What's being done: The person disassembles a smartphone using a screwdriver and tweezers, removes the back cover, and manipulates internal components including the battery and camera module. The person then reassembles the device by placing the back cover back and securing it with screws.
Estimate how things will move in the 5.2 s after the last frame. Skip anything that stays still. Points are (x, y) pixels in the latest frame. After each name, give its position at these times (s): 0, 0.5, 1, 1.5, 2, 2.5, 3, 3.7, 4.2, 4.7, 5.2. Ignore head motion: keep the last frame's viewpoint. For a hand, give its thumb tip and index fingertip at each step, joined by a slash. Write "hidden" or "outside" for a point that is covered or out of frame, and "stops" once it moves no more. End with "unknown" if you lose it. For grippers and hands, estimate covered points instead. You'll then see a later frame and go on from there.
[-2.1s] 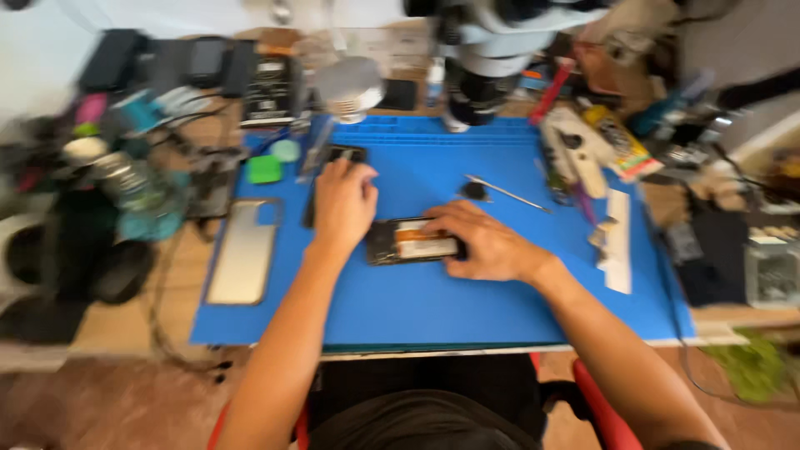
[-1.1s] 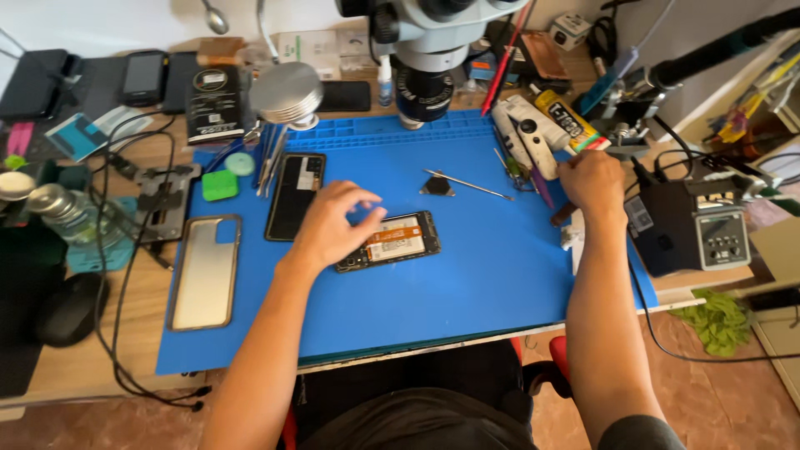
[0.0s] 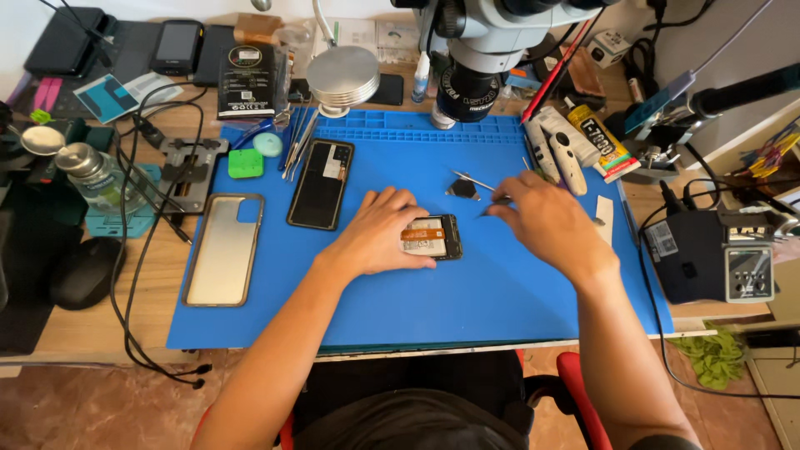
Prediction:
small grey precision screwdriver: (504, 201) (469, 196) (455, 195) (450, 196) (454, 199) (457, 188) (456, 189) (456, 188) (490, 181) (498, 183) (489, 195)
left hand: (434, 270)/(424, 218) (431, 270)/(425, 218) (440, 266)/(425, 221) (438, 250)/(425, 221) (439, 222)/(437, 216) (445, 223)/(443, 218) (446, 222)/(444, 219) (445, 223)/(441, 220) (446, 221)/(441, 217) (336, 185)/(334, 179) (415, 200)/(422, 202)
right hand: (495, 211)/(500, 200) (460, 199)/(467, 196) (451, 204)/(468, 199) (441, 202)/(471, 201) (452, 210)/(464, 190) (450, 207)/(476, 190) (460, 195)/(460, 177) (453, 201)/(451, 174) (484, 176)/(493, 162) (489, 181)/(495, 167) (475, 193)/(480, 179)

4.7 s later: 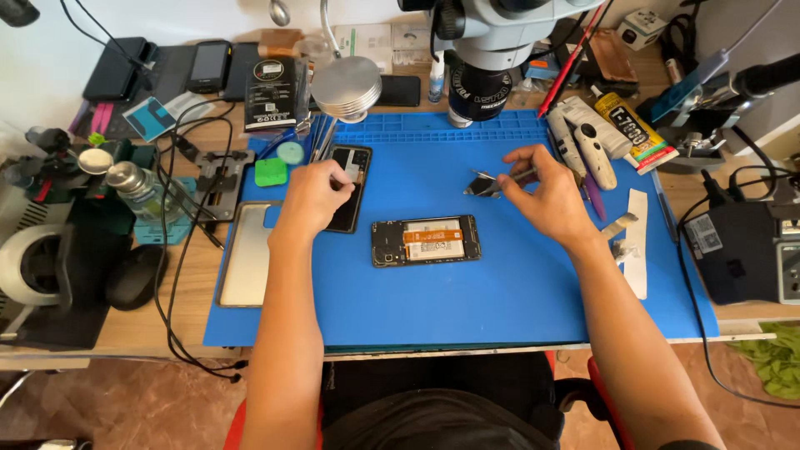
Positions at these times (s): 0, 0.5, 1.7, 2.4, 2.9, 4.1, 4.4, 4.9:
small grey precision screwdriver: (511, 179) (501, 191) (481, 193) (478, 196) (480, 197) (509, 193) (496, 192) (492, 194)
left hand: (351, 188)/(349, 183) (427, 200)/(433, 202) (443, 222)/(444, 215) (444, 222)/(445, 218) (444, 222)/(445, 217) (444, 220)/(445, 215) (446, 214)/(451, 197) (445, 207)/(450, 203)
right hand: (502, 177)/(508, 163) (486, 190)/(490, 176) (473, 195)/(476, 190) (470, 193)/(476, 185) (481, 185)/(483, 177) (501, 198)/(499, 180) (502, 192)/(497, 182) (497, 191)/(494, 184)

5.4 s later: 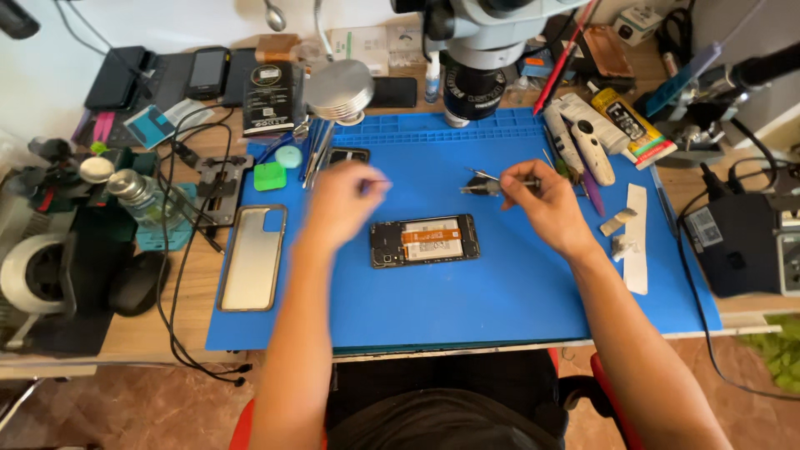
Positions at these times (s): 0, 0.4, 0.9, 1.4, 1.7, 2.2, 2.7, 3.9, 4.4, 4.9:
small grey precision screwdriver: (502, 186) (510, 197) (511, 212) (507, 212) (496, 212) (477, 213) (481, 206) (517, 214) (509, 220) (518, 206)
left hand: (384, 185)/(388, 181) (342, 186)/(338, 188) (440, 233)/(444, 219) (441, 231)/(442, 220) (441, 232)/(443, 222) (442, 232)/(441, 221) (441, 233)/(444, 222) (445, 229)/(445, 221) (467, 228)/(468, 222) (335, 188)/(331, 190)
right hand: (505, 180)/(504, 178) (507, 191)/(505, 189) (507, 206)/(507, 208) (502, 207)/(505, 209) (489, 218)/(493, 209) (470, 222)/(492, 201) (474, 217)/(496, 202) (507, 220)/(514, 212) (508, 221)/(504, 215) (512, 210)/(513, 203)

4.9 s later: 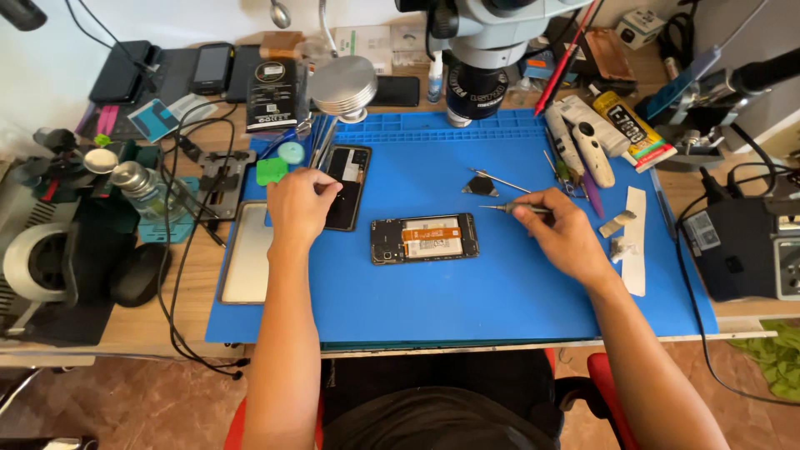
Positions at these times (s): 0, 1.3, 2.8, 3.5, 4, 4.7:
small grey precision screwdriver: (519, 207) (464, 212) (483, 208) (480, 205) (506, 196) (490, 211)
left hand: (338, 188)/(334, 189) (444, 242)/(443, 229) (452, 265)/(446, 212) (461, 251)/(457, 236) (467, 242)/(461, 236) (333, 185)/(331, 181)
right hand: (513, 212)/(514, 205) (457, 227)/(476, 226) (484, 224)/(466, 189) (478, 217)/(481, 172) (506, 203)/(526, 163) (488, 231)/(499, 191)

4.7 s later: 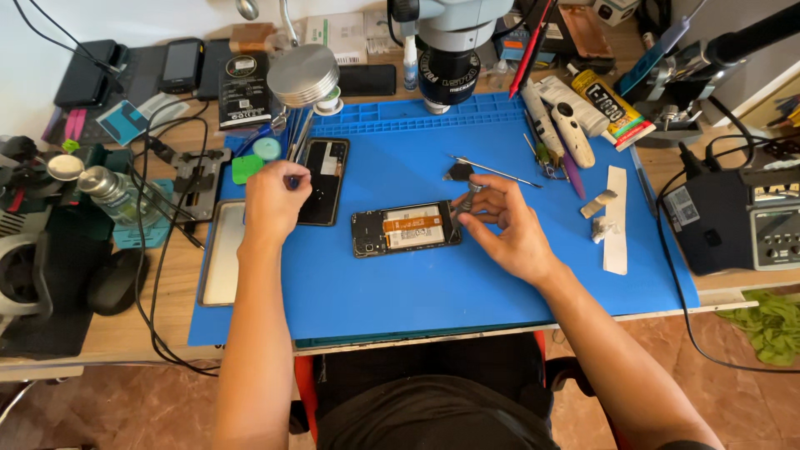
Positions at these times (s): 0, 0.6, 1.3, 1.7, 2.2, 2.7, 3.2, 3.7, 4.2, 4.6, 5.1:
small grey precision screwdriver: (468, 199) (464, 214) (456, 213) (456, 213) (465, 212) (462, 216) (456, 211) (456, 215) (451, 214) (486, 196) (472, 202)
left hand: (310, 181)/(309, 177) (320, 183)/(313, 189) (422, 255)/(418, 207) (426, 253)/(422, 206) (468, 234)/(478, 218) (453, 228)/(463, 204) (437, 242)/(438, 204) (446, 248)/(438, 236) (447, 246)/(440, 239) (446, 236)/(439, 233) (313, 175)/(308, 175)
right hand: (467, 219)/(475, 178) (460, 228)/(468, 192) (458, 226)/(462, 184) (453, 224)/(451, 193) (454, 223)/(460, 197) (467, 212)/(467, 196) (457, 229)/(454, 198) (461, 225)/(460, 197) (459, 228)/(454, 195) (480, 208)/(502, 165) (469, 219)/(478, 179)

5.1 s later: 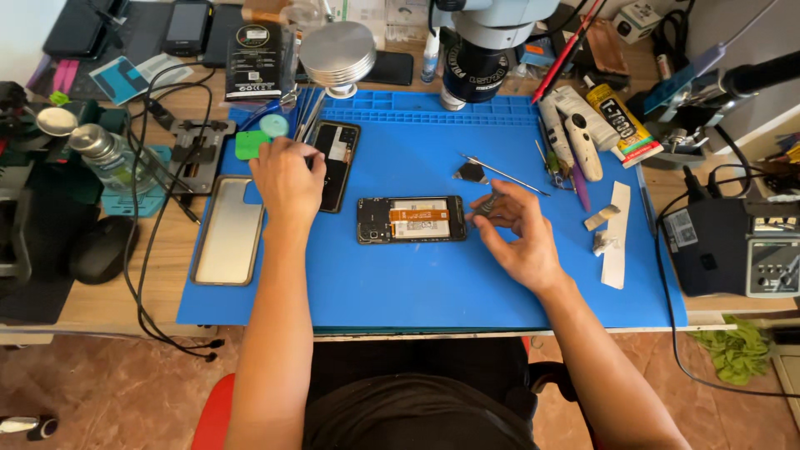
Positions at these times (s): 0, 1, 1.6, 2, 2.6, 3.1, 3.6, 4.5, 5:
small grey precision screwdriver: (486, 204) (484, 213) (469, 221) (472, 219) (477, 213) (480, 209) (487, 208) (483, 216) (496, 205)
left hand: (321, 158)/(315, 158) (347, 152)/(344, 156) (371, 161)/(366, 166) (420, 202)/(416, 193) (422, 209)/(419, 201) (425, 207)/(424, 202) (449, 233)/(448, 224) (463, 240)/(458, 236) (467, 240)/(461, 236)
right hand: (480, 221)/(496, 182) (473, 226)/(489, 190) (460, 234)/(462, 206) (469, 234)/(469, 203) (466, 229)/(476, 194) (481, 220)/(479, 184) (481, 219)/(487, 186) (492, 206)/(482, 187) (497, 207)/(510, 172)

